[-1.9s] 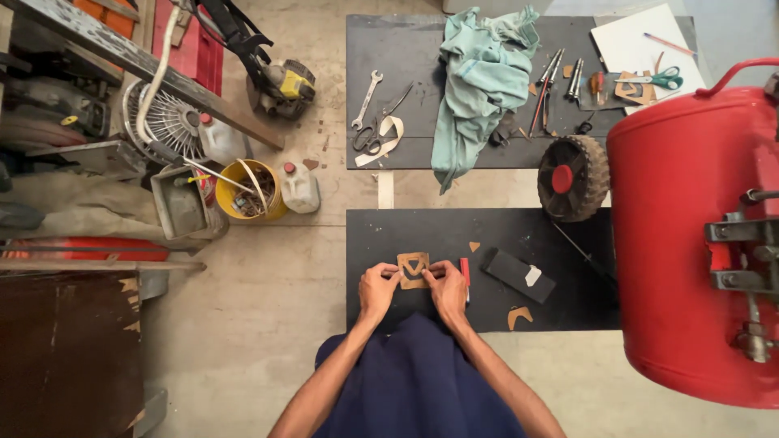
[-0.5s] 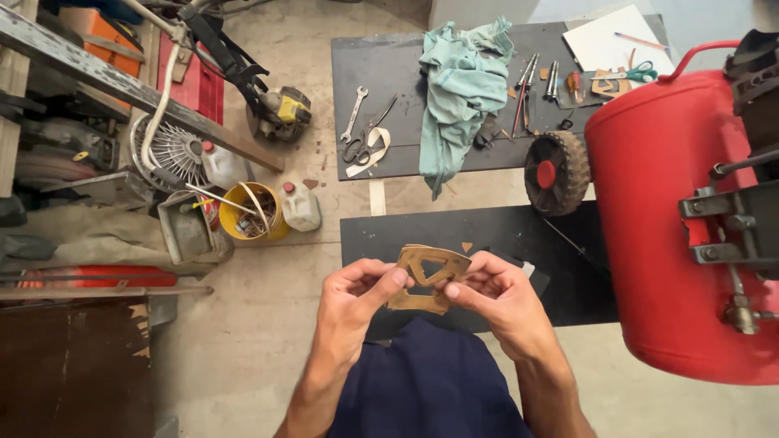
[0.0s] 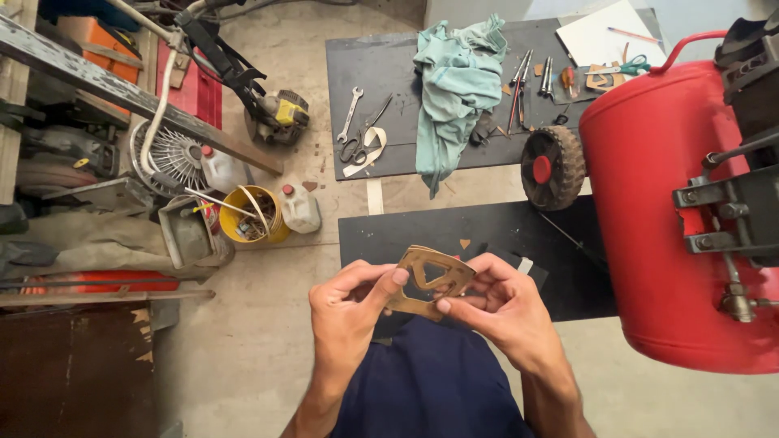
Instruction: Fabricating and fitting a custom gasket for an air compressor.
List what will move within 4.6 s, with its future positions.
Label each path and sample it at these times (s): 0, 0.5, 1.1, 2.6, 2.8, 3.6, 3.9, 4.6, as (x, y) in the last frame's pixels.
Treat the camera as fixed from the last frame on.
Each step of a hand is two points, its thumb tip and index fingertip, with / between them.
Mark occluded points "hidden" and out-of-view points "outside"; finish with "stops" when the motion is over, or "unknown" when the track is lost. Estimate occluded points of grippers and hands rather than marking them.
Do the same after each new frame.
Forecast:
brown gasket with bolt holes: (431, 280) (427, 283) (427, 282) (417, 278) (415, 273) (406, 266) (412, 265) (461, 247)
brown hand-cut paper gasket: (428, 283) (425, 287) (425, 284) (416, 280) (414, 275) (403, 271) (405, 274) (394, 254)
left hand: (403, 274)/(402, 272) (402, 272)/(401, 276) (401, 268)/(403, 257) (381, 279)/(398, 262) (390, 286)/(383, 261) (381, 262)/(377, 250) (383, 263)/(383, 249) (366, 264)/(363, 252)
right hand: (440, 306)/(457, 286) (433, 316)/(430, 297) (425, 324)/(419, 292) (420, 322)/(416, 272) (420, 312)/(423, 283) (422, 288)/(429, 279) (421, 292)/(435, 278) (475, 263)/(481, 252)

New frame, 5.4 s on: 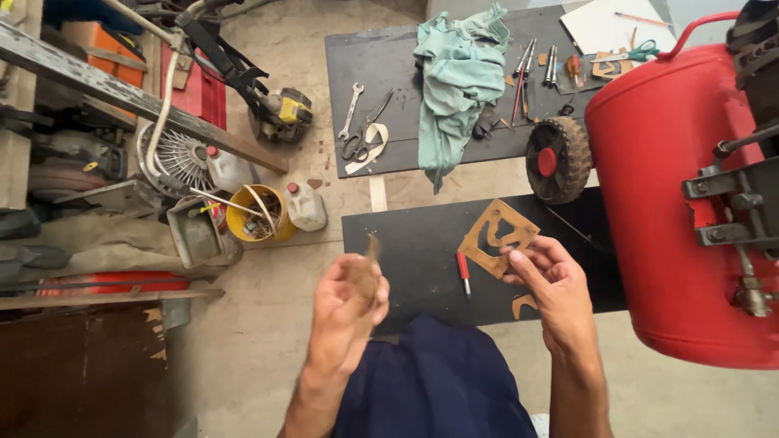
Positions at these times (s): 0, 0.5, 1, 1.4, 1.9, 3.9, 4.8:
brown gasket with bolt holes: (499, 238) (506, 238) (501, 236) (486, 238) (499, 250) (554, 232) (554, 232)
brown hand-cut paper gasket: (368, 270) (347, 299) (428, 263) (426, 260) (417, 237) hidden (409, 260)
left hand: (372, 279)/(366, 268) (374, 292)/(394, 279) (397, 273)/(396, 256) (389, 268)/(385, 255) (389, 244)/(387, 232) (481, 323)/(480, 317) outside
right hand: (514, 255)/(520, 243) (520, 254)/(530, 247) (519, 247)/(523, 233) (511, 245)/(515, 215) (513, 247)/(512, 239) outside outside

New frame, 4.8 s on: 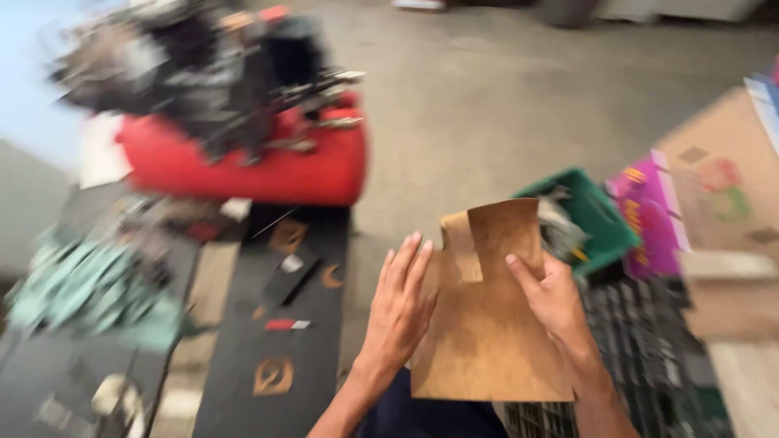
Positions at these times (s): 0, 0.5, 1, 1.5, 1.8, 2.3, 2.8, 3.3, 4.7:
large brown gasket paper sheet: (489, 316) (341, 402) (332, 413) (343, 413) (327, 378) (287, 387) (274, 403) (250, 429) (275, 427)
left hand: (431, 290)/(429, 247) (177, 333)/(228, 322) (207, 368)/(209, 356) (207, 368)/(219, 359) (125, 413)/(116, 390) outside outside outside (329, 413)/(345, 411)
right hand: (511, 258)/(508, 257) (298, 362)/(303, 366) (282, 378)/(290, 377) (293, 381)/(306, 383) (296, 337)/(307, 332) (321, 395)/(319, 384) (317, 363)/(315, 353) (302, 371)/(297, 368) (302, 320)/(301, 307)

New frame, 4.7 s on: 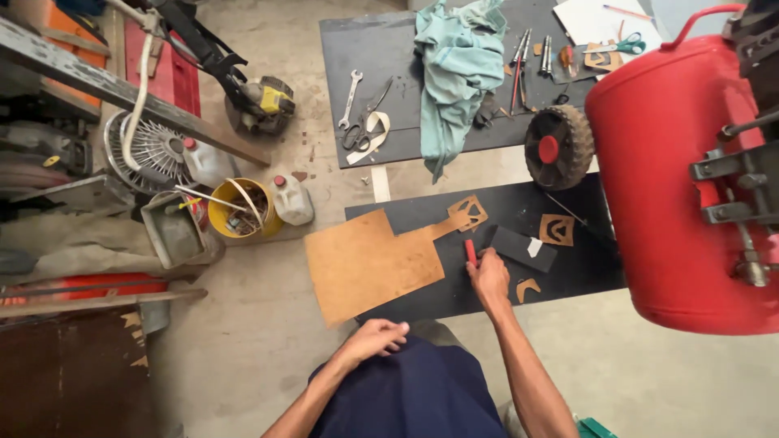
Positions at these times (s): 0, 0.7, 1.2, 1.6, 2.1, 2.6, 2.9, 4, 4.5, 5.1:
red-handled craft knife: (471, 254) (417, 242) (409, 243) (409, 242) (411, 262) (416, 283) (419, 296) (421, 304) (426, 303) (476, 259)
left hand: (405, 325)/(404, 334) (393, 275)/(393, 232) (392, 274)/(394, 236) (391, 272)/(394, 235) (394, 273)/(395, 234) (393, 272)/(393, 234) (395, 273)/(395, 234) (396, 273)/(396, 234) (395, 275)/(396, 234) (403, 274)/(405, 233)
right hand: (470, 264)/(480, 258) (407, 240)/(411, 236) (401, 238)/(404, 236) (399, 237)/(404, 238) (403, 257)/(406, 257) (409, 279)/(413, 279) (413, 289)/(418, 291) (418, 300)/(418, 297) (418, 299)/(422, 297) (473, 260)/(487, 272)

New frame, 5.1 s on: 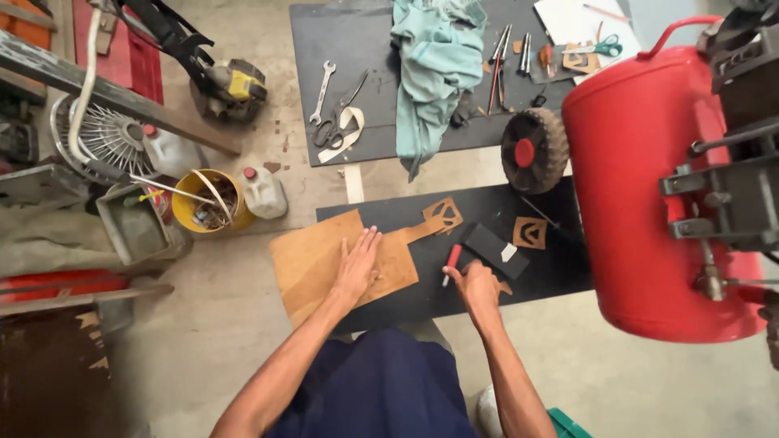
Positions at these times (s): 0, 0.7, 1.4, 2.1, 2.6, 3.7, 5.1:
brown hand-cut paper gasket: (443, 215) (415, 237) (399, 269) (397, 268) (397, 270) (416, 244) (456, 173)
large brown gasket paper sheet: (336, 263) (336, 263) (336, 263) (336, 263) (336, 263) (255, 269) (374, 283)
L-shaped brown paper offcut: hidden hidden (401, 247) (401, 247) (399, 246) (422, 224) (458, 166)
red-handled craft knife: (452, 263) (430, 264) stops
left hand: (378, 277)/(380, 235) (379, 277)/(378, 236) (379, 274)/(379, 236) (382, 273)/(384, 257) (380, 270)/(374, 232) (225, 294)/(226, 289) (346, 294)/(318, 302)
right hand: (449, 264)/(463, 275) (430, 227)/(430, 220) (406, 253)/(405, 247) (406, 255)/(405, 247) (404, 262)/(417, 250) (424, 236)/(429, 235) (470, 184)/(468, 179)

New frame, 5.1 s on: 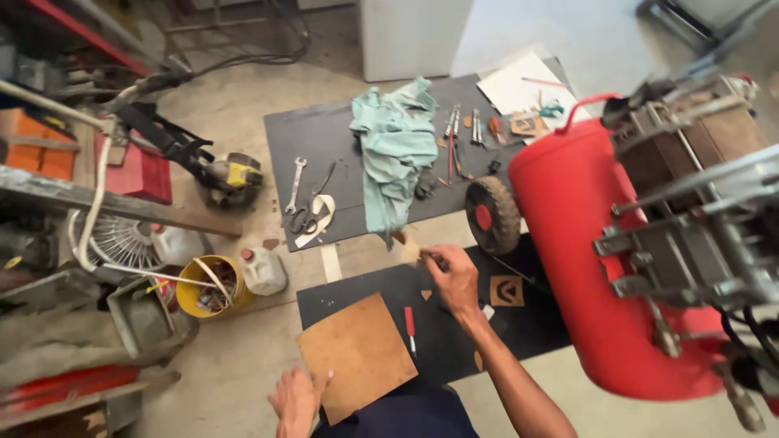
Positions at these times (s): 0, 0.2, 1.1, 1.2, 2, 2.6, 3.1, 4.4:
brown hand-cut paper gasket: (411, 249) (414, 311) (502, 286) hidden hidden hidden hidden hidden
large brown gasket paper sheet: (357, 355) (357, 355) (357, 355) (357, 355) (357, 355) (357, 357) (347, 391) outside
L-shaped brown paper offcut: (409, 245) (404, 296) (517, 287) (516, 294) stops
left hand: (331, 372)/(304, 384) (359, 317)/(347, 291) (314, 363)/(313, 353) (292, 371)/(283, 365) (312, 373)/(299, 367) (321, 369)/(311, 366) (294, 374)/(289, 368) outside
right hand: (426, 258)/(423, 253) (418, 299)/(418, 293) (509, 290)/(514, 293) (509, 309)/(511, 324) (494, 296)/(517, 297) (458, 287)/(466, 280) (400, 382)/(402, 364) outside

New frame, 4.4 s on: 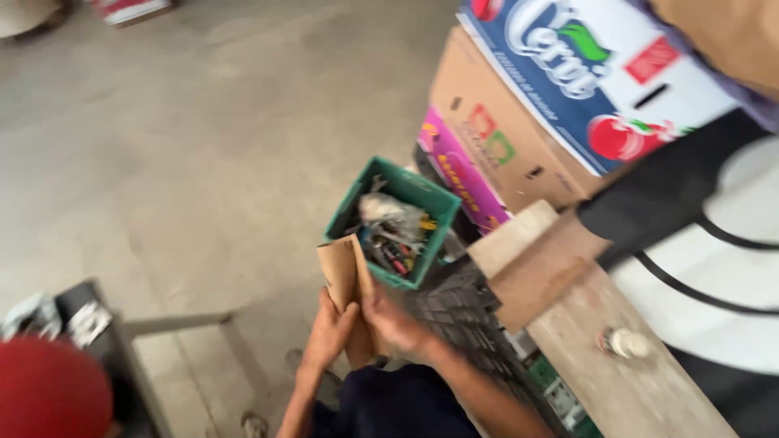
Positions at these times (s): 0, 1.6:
left hand: (357, 307)/(343, 284) outside
right hand: (366, 297)/(366, 258) (237, 325)/(233, 315)

